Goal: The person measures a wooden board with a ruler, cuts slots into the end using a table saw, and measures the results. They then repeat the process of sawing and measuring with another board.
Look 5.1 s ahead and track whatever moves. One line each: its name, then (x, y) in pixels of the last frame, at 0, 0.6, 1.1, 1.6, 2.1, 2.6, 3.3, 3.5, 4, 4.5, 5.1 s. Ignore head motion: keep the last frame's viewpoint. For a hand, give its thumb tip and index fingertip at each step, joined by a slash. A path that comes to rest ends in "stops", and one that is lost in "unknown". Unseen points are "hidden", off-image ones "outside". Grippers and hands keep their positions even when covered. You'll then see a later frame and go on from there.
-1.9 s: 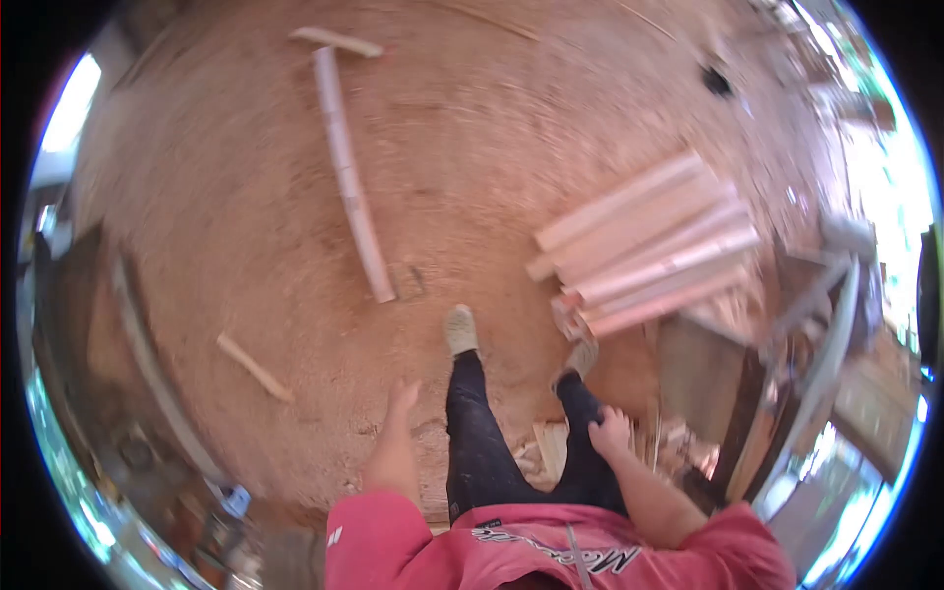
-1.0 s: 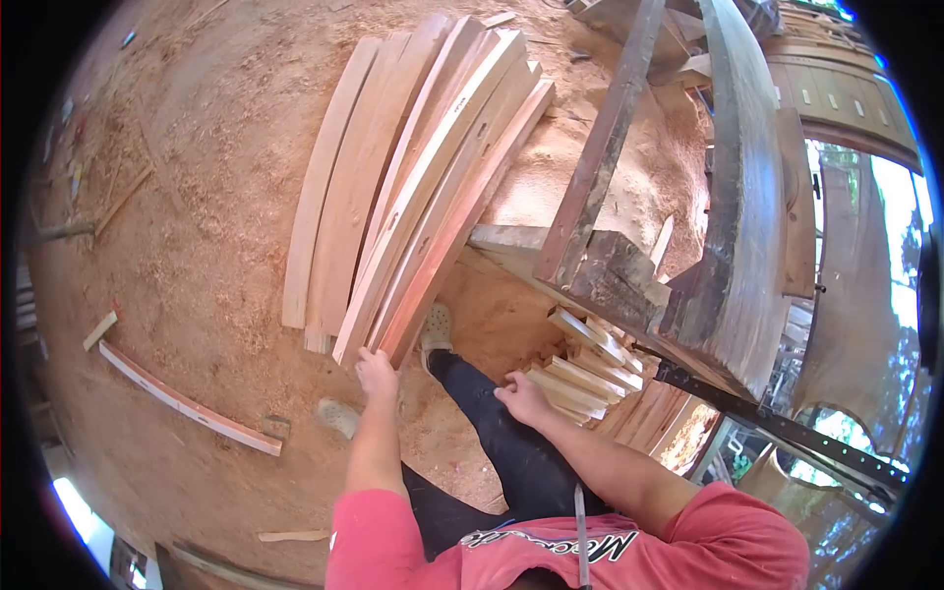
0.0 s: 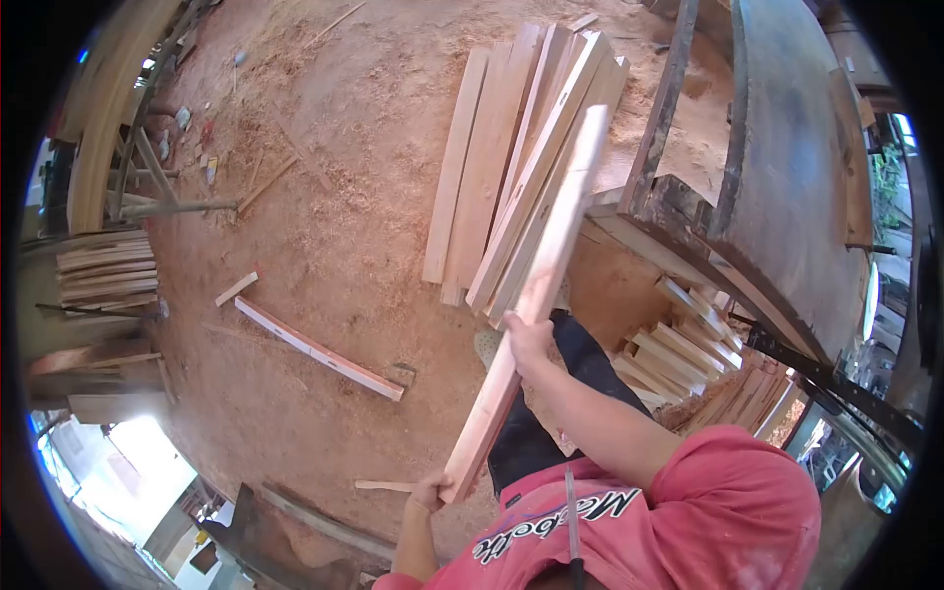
reddish-brown curved wooden board: (537, 302) (524, 226) (832, 33) hidden hidden hidden (891, 133) (886, 129) (868, 128) (866, 116) (873, 102)
left hand: (456, 479)/(468, 471) (410, 506)/(429, 481) (644, 519)/(679, 433) (885, 281)/(882, 233) (904, 245)/(901, 217) (897, 246)/(898, 213) (891, 211)/(892, 179) (893, 206)/(889, 172) (889, 188)/(889, 163) (891, 181)/(888, 156) (891, 169)/(887, 143)
right hand: (511, 315)/(530, 319) (453, 407)/(502, 370) unknown

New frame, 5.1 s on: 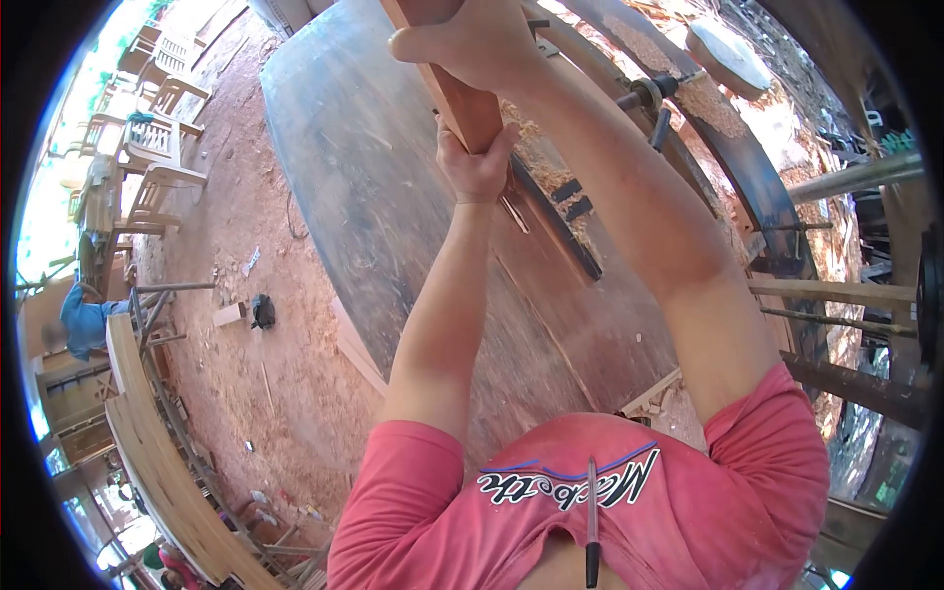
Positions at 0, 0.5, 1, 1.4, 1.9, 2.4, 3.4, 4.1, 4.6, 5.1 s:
reddish-brown curved wooden board: (440, 32) outside outside outside outside (241, 55) (345, 544) outside (594, 73) (556, 4)
left hand: (510, 124)/(470, 109) (503, 114)/(461, 97) (484, 95)/(443, 81) (460, 71)/(428, 63) (431, 45)/(404, 43) (354, 172)/(336, 158) outside/(328, 580) unknown
right hand: (407, 36)/outside (397, 26)/outside (367, 13)/outside outside outside (220, 136)/(228, 84) (311, 523)/(308, 506) (405, 492)/(369, 388) (575, 251)/(586, 122) (538, 164)/(547, 76)

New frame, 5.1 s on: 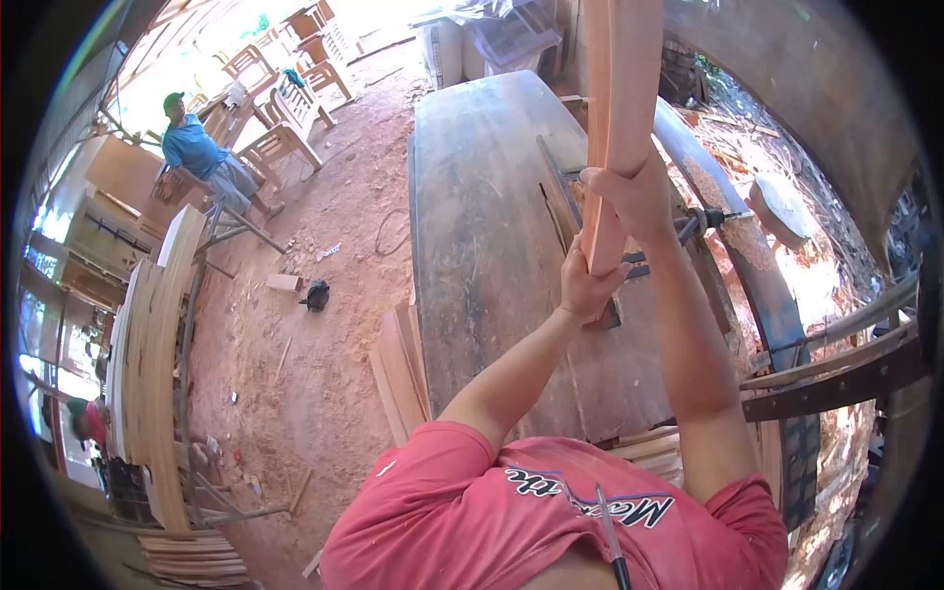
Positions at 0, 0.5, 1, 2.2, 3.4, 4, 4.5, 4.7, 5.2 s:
reddish-brown curved wooden board: (621, 118) (616, 145) (605, 162) (589, 145) (572, 120) (570, 116) (565, 109) (564, 109) (560, 94)
left hand: (624, 267)/(600, 234) (625, 270)/(597, 221) (619, 269)/(597, 232) (603, 243)/(584, 216) (590, 217)/(573, 198) (590, 215)/(571, 194) (586, 206)/(567, 188) (586, 204)/(567, 185) (583, 191)/(562, 172)
right hand: (593, 170)/(606, 142) (580, 197)/(596, 175) (587, 195)/(597, 169) (582, 157)/(592, 123) (565, 133)/(578, 113) (564, 127)/(574, 104) (555, 120)/(567, 96) (555, 120)/(565, 94) (545, 114)/(559, 104)

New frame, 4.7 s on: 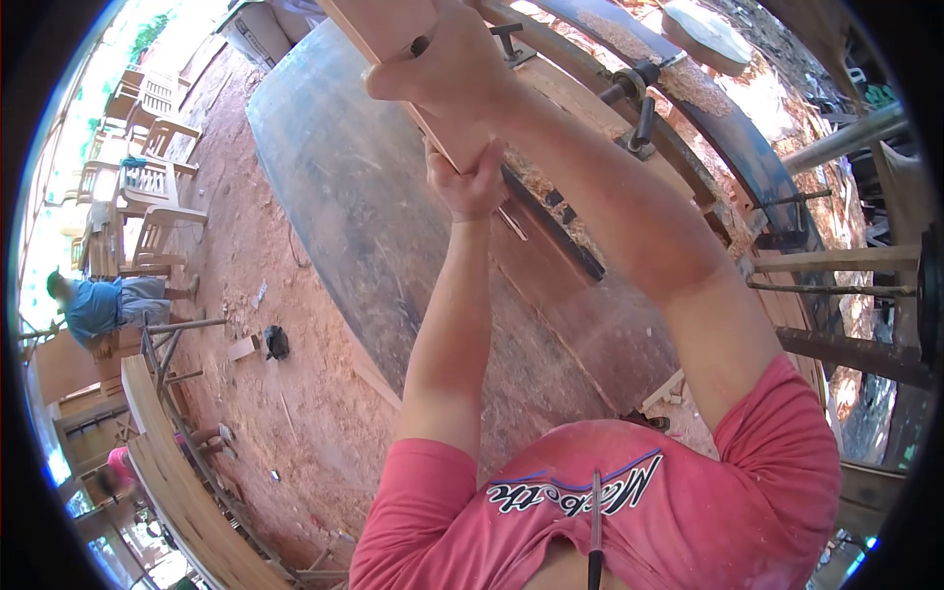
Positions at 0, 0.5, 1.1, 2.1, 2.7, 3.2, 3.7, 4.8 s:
reddish-brown curved wooden board: (395, 32) (388, 16) (381, 8) outside (268, 145) (371, 309) (389, 428) (457, 552)
left hand: (495, 144)/(455, 130) (482, 128)/(441, 115) (464, 112)/(429, 107) (402, 72)/(386, 71) (382, 261)/(372, 259) (520, 427)/(504, 423) (597, 490)/(591, 476) (589, 585)/(556, 584)
right hand: (380, 69)/(382, 12) (362, 64)/(380, 32) (346, 52)/(363, 23) (293, 32)/(301, 12) (228, 244)/(243, 201) (266, 418)/(246, 353) (294, 449)/(249, 374) outside

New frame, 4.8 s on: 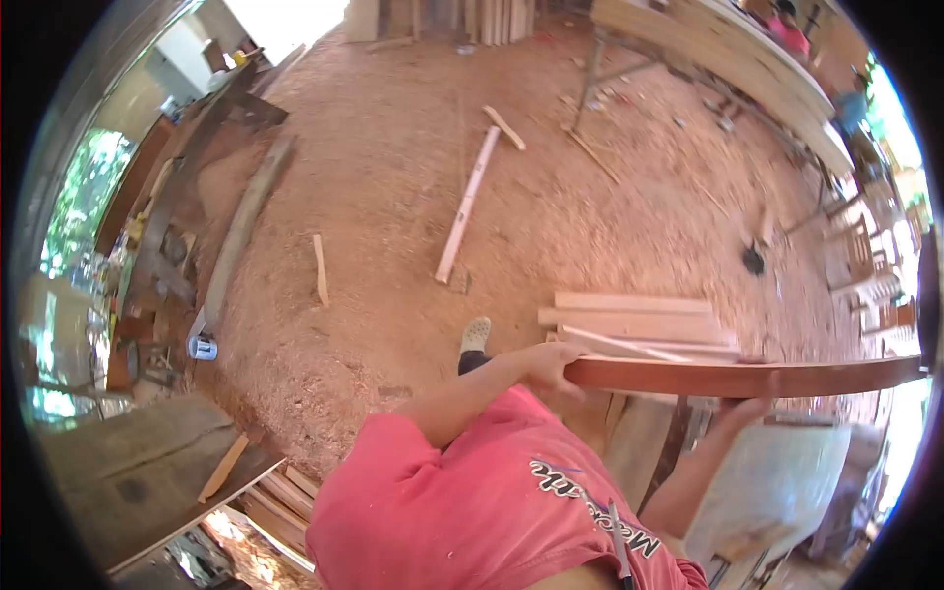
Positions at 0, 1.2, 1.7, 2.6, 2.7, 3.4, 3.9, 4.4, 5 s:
reddish-brown curved wooden board: (745, 379) (492, 183) (488, 217) (480, 178) (482, 180) (482, 191) (497, 206) stops
pale wooden board with mortises and orange grain: (634, 347) (634, 347) (634, 347) (634, 347) (634, 347) (634, 347) (634, 347) (634, 347) (654, 363)
left hand: (576, 402)/(589, 357) (484, 227)/(477, 232) (483, 266)/(476, 271) (481, 222)/(477, 228) (483, 227)/(478, 232) (472, 233)/(463, 232) (444, 267)/(439, 276) (518, 340)/(508, 338) (577, 344)/(580, 335)
right hand: (778, 377)/(759, 364) (547, 319)/(547, 322) (515, 375)/(515, 380) (532, 396)/(531, 399) (534, 398)/(533, 400) (535, 397)/(534, 401) (535, 392)/(540, 396) (546, 416)/(566, 419) (577, 421)/(584, 430)

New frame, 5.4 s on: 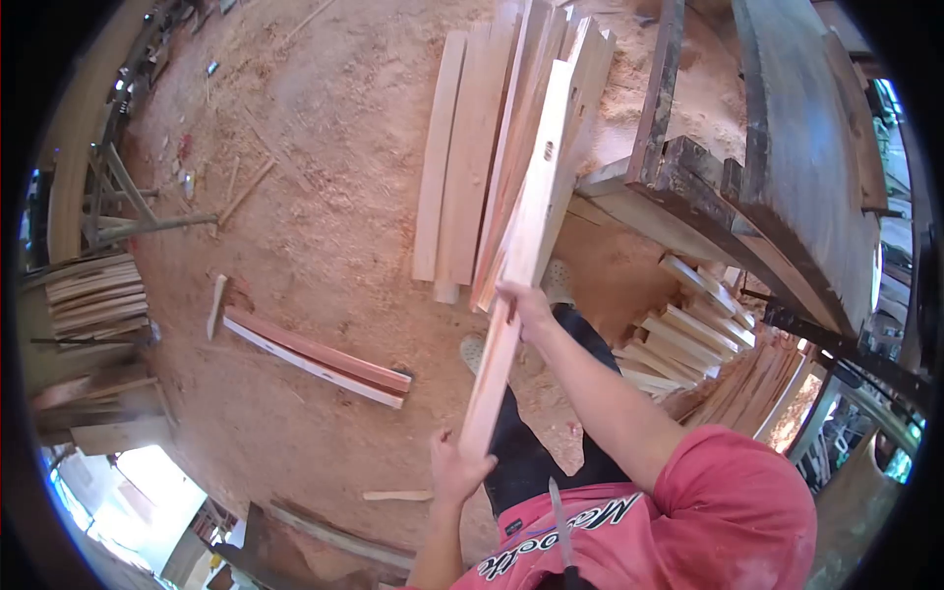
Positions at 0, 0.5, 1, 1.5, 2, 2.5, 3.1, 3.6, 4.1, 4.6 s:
pale wooden board with mortises and orange grain: (524, 258) (475, 363) (663, 183) (865, 106) (832, 214) (807, 321) (804, 326) hidden hidden hidden
left hand: (485, 457)/(468, 447) (438, 527)/(420, 521) (418, 530)/(431, 497) (637, 466)/(642, 407) (510, 568)/(491, 543) outside outside (818, 372)/(809, 328) unknown
right hand: (505, 278)/(500, 283) (465, 347)/(461, 354) (527, 534)/(529, 468) unknown

